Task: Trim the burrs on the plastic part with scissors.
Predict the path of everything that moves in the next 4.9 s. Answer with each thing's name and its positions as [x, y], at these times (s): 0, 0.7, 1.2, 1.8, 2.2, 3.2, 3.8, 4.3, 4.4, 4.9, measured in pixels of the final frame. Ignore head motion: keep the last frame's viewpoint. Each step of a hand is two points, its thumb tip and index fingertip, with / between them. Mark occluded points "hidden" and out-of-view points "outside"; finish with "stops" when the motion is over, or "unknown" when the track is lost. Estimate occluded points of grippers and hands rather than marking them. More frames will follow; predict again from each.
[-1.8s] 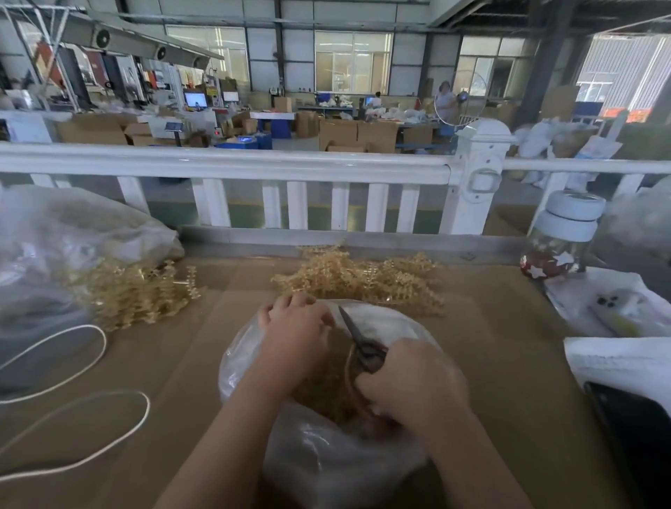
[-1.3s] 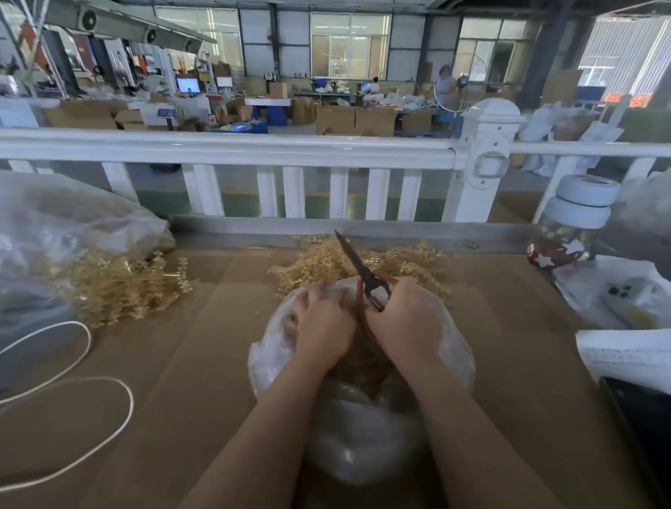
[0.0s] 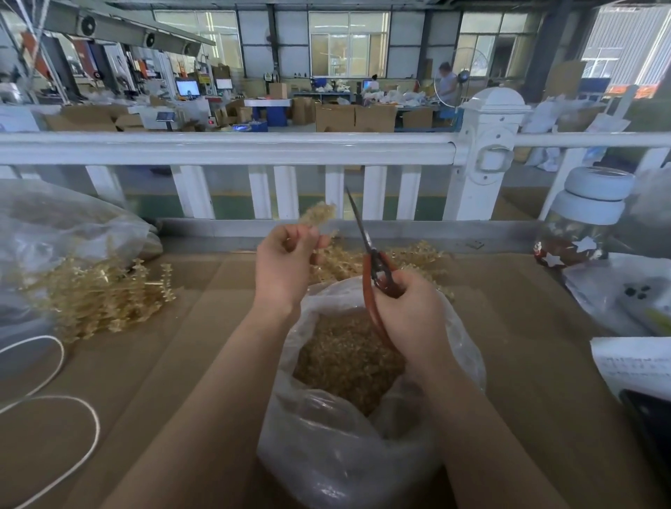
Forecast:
red-handled scissors: [376, 264] [395, 251] [388, 251] [401, 251] [397, 251] [390, 247] [378, 254] [385, 252] [384, 251] [366, 264]
amber branched plastic part: [315, 220] [350, 300] [340, 273] [350, 283] [344, 269] [335, 261] [324, 268] [322, 270] [323, 268] [310, 266]
left hand: [311, 230]/[315, 235] [336, 287]/[335, 280] [316, 270]/[306, 271] [337, 267]/[309, 251] [338, 280]/[337, 285] [330, 278]/[337, 285] [337, 283]/[339, 289] [349, 297]/[343, 284] [351, 299]/[348, 286] [324, 285]/[322, 281]
right hand: [367, 282]/[371, 283] [370, 255]/[368, 273] [358, 275]/[366, 279] [360, 283]/[376, 279] [357, 281]/[370, 282] [352, 284]/[369, 278] [342, 288]/[357, 282] [349, 286]/[363, 280] [347, 287]/[362, 280] [330, 297]/[366, 290]

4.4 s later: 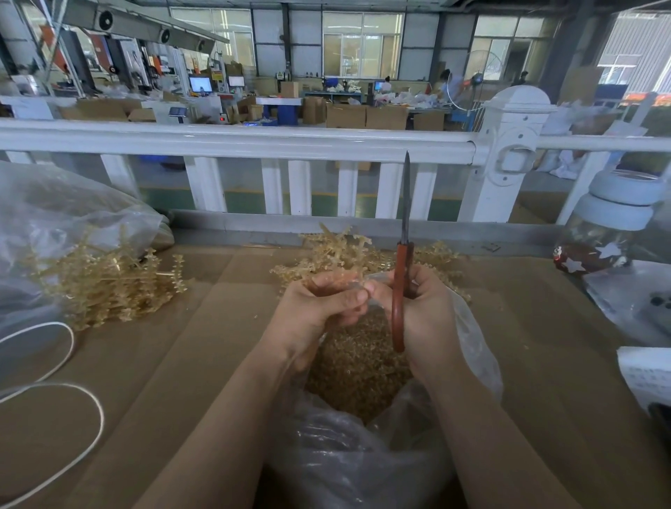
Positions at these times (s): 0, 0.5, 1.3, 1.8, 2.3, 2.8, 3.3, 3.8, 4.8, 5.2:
red-handled scissors: [404, 248] [385, 261] [367, 293] [366, 293] [366, 293] [368, 292] [367, 292] [367, 288] [369, 279] [379, 271]
amber branched plastic part: [340, 262] [327, 260] [310, 257] [312, 254] [311, 255] [315, 255] [315, 256] [322, 254] [335, 275] [347, 286]
left hand: [370, 296]/[365, 282] [340, 280]/[338, 276] [324, 272]/[321, 270] [330, 274]/[329, 265] [329, 272]/[329, 264] [331, 269]/[330, 266] [330, 271]/[329, 265] [334, 272]/[333, 267] [346, 279]/[349, 291] [349, 272]/[336, 253]
right hand: [364, 283]/[380, 276] [347, 292]/[383, 287] [340, 329]/[382, 300] [336, 330]/[381, 306] [336, 329]/[376, 302] [343, 329]/[389, 311] [337, 325]/[385, 315] [342, 322]/[392, 311] [345, 297]/[367, 306] [362, 297]/[367, 300]

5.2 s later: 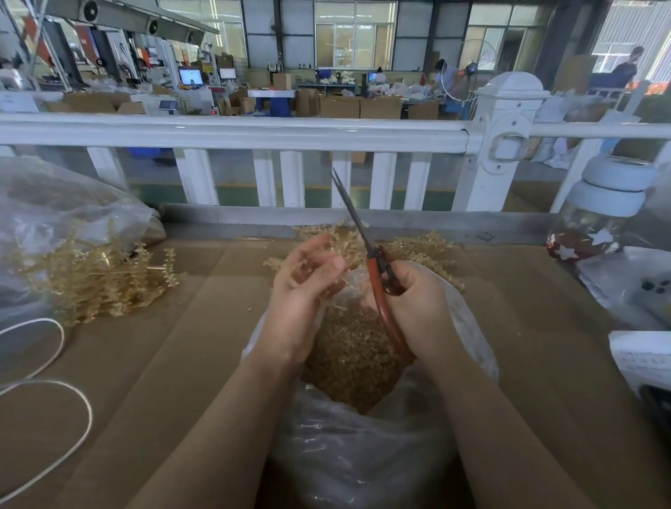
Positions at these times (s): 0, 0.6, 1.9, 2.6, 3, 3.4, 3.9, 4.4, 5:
red-handled scissors: [375, 259] [395, 251] [364, 279] [366, 278] [366, 281] [366, 278] [369, 280] [368, 281] [370, 271]
amber branched plastic part: [344, 275] [353, 297] [322, 276] [326, 277] [326, 279] [329, 282] [331, 291] [331, 290] [342, 304]
left hand: [346, 260]/[332, 242] [362, 276]/[363, 273] [324, 251]/[327, 266] [323, 258]/[328, 266] [315, 251]/[325, 253] [324, 262]/[335, 255] [327, 264]/[331, 263] [321, 262]/[329, 267] [340, 273]/[334, 256]
right hand: [359, 286]/[364, 288] [369, 274]/[367, 286] [338, 308]/[369, 283] [341, 303]/[370, 289] [341, 308]/[369, 293] [342, 306]/[379, 290] [345, 299]/[385, 298] [345, 306]/[378, 291] [355, 286]/[368, 300]

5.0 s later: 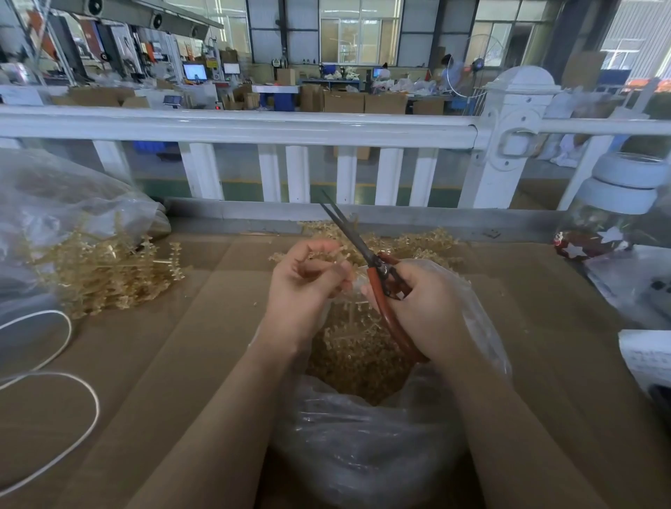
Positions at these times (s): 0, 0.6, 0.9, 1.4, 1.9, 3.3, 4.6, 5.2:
red-handled scissors: [376, 267] [374, 269] [372, 275] [371, 276] [372, 278] [372, 276] [374, 275] [389, 256]
amber branched plastic part: [348, 299] [339, 292] [334, 286] [333, 285] [334, 286] [338, 289] [340, 289] [357, 293]
left hand: [346, 268]/[340, 251] [324, 250]/[333, 254] [317, 248]/[325, 250] [320, 251]/[329, 252] [318, 254]/[327, 250] [330, 257]/[338, 251] [328, 256]/[336, 251] [348, 259]/[340, 235]
right hand: [361, 281]/[374, 295] [353, 289]/[379, 292] [345, 300]/[379, 281] [345, 301]/[377, 287] [351, 296]/[378, 289] [348, 301]/[374, 280] [349, 297]/[377, 290] [367, 276]/[370, 289]

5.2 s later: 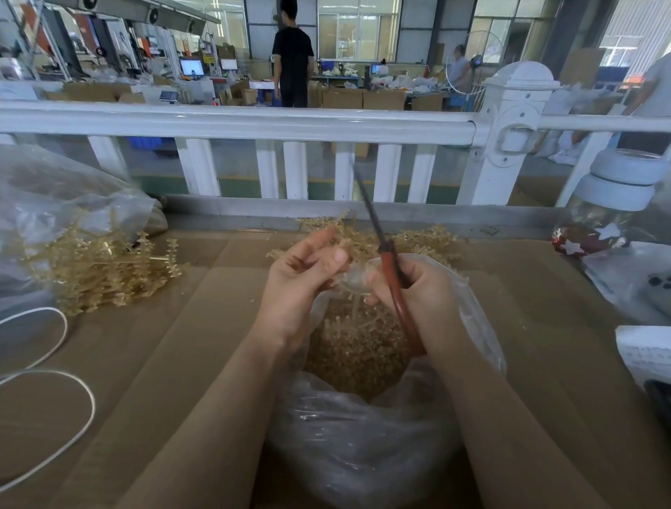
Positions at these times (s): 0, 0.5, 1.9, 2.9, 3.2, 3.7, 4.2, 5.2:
red-handled scissors: [387, 252] [433, 235] [363, 267] [364, 273] stops
amber branched plastic part: [354, 289] [390, 243] [334, 237] [318, 235] stops
left hand: [346, 255]/[338, 231] [383, 300]/[380, 295] [315, 244]/[318, 243] [310, 247]/[312, 239] [310, 246]/[313, 238] [309, 246]/[311, 238] [308, 245]/[311, 238] [314, 250]/[316, 240]
right hand: [365, 272]/[368, 285] [405, 247]/[398, 265] [332, 304]/[366, 282] [337, 303]/[380, 292] [337, 303]/[374, 286] [335, 306]/[370, 286] [335, 305]/[372, 286] [339, 300]/[380, 291]

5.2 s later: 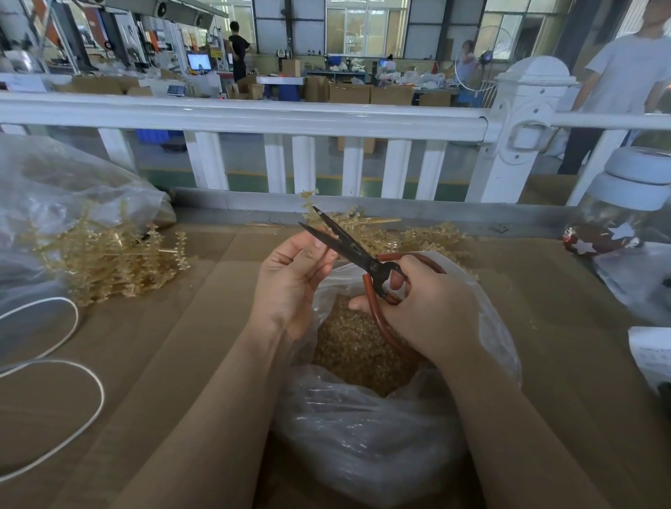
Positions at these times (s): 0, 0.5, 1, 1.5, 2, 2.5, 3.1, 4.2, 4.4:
left hand: [325, 245]/[327, 235] [324, 244]/[327, 234] [325, 243]/[322, 231] [330, 248]/[326, 238] [331, 246]/[327, 235] [333, 245]/[324, 232] [330, 246]/[323, 230] [329, 247]/[316, 221] [330, 248]/[319, 223]
right hand: [349, 295]/[390, 287] [357, 285]/[389, 288] [355, 288]/[385, 283] [356, 290]/[390, 284] [355, 286]/[388, 282] [358, 283]/[393, 288] [355, 287]/[401, 297] [355, 290]/[395, 295] [357, 289]/[393, 294]

